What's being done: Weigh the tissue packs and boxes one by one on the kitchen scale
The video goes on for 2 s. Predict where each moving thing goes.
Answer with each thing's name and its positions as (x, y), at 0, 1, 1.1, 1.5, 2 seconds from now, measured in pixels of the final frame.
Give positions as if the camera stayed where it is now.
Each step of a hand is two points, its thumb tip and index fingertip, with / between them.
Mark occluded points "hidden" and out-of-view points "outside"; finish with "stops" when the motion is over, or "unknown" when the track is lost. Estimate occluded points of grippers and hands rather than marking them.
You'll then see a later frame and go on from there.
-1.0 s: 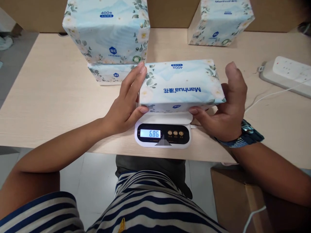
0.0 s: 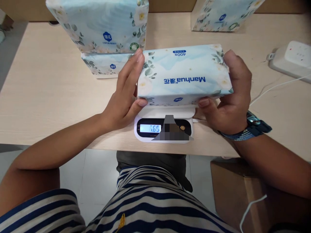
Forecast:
left hand: (139, 117)/(143, 60) (140, 117)/(146, 61) (140, 117)/(146, 61) (141, 116)/(149, 62) (128, 106)/(144, 48)
right hand: (197, 112)/(231, 58) (191, 122)/(228, 60) (192, 120)/(231, 59) (193, 121)/(232, 59) (210, 119)/(230, 57)

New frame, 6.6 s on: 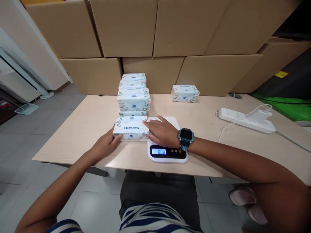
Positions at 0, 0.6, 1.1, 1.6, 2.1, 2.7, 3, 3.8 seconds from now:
light blue floral Manhua tissue pack: (132, 128) (132, 124) (142, 121) stops
light blue floral Manhua tissue pack: (185, 93) (185, 93) (185, 93) (189, 89) (229, 57) (188, 113) (181, 118) (177, 122)
left hand: (123, 133)/(121, 120) (123, 129)/(123, 122) (128, 137)/(124, 116) (194, 78)/(177, 85) (184, 61)/(211, 79) (177, 164)/(166, 121) (176, 165)/(165, 124) (182, 173)/(177, 141)
right hand: (145, 135)/(142, 123) (146, 130)/(143, 118) (176, 106)/(178, 96) (193, 90)/(196, 88) unknown

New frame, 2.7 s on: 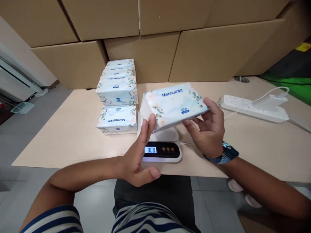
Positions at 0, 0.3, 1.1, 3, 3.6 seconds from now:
light blue floral Manhua tissue pack: (175, 107) (168, 113) (165, 117) (160, 116) (160, 116)
left hand: (158, 173)/(144, 120) (160, 171)/(146, 123) (167, 180)/(159, 145) (120, 172)/(142, 119) (143, 143)/(144, 113)
right hand: (183, 122)/(202, 99) (183, 125)/(192, 107) (198, 126)/(191, 110) (203, 118)/(194, 104) (206, 124)/(199, 105)

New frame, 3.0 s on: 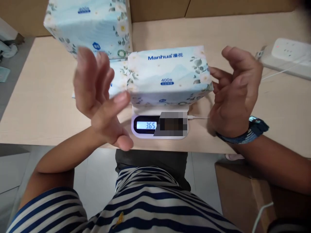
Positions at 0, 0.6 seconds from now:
left hand: (104, 163)/(133, 84) (136, 124)/(137, 71)
right hand: (243, 79)/(230, 53) (244, 91)/(242, 52)

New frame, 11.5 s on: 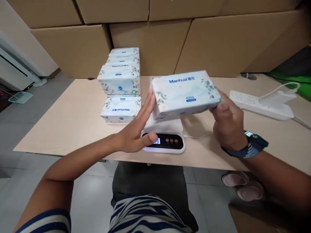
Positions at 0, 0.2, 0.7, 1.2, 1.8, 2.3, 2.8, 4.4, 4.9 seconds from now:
light blue floral Manhua tissue pack: (185, 95) (172, 95) (173, 100) (168, 105) stops
left hand: (159, 138)/(163, 88) (151, 125)/(151, 90) (152, 127)/(154, 105) (146, 122)/(152, 111) (149, 120)/(150, 106) (143, 117)/(149, 100) (144, 122)/(146, 93) (145, 125)/(145, 94) (149, 122)/(147, 102)

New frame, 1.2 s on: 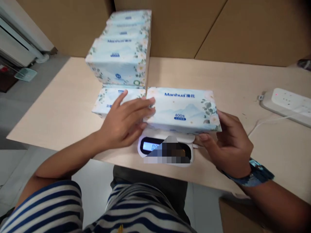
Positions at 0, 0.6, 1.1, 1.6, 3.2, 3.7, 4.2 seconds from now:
left hand: (147, 127)/(157, 113) (152, 125)/(155, 106) (144, 121)/(155, 99) (144, 130)/(151, 91) (144, 138)/(150, 92) (150, 130)/(151, 100) (153, 134)/(152, 102)
right hand: (197, 133)/(219, 107) (226, 138)/(229, 105) (284, 149)/(229, 107) (279, 149)/(224, 107) (273, 149)/(224, 109) (248, 143)/(225, 107) unknown

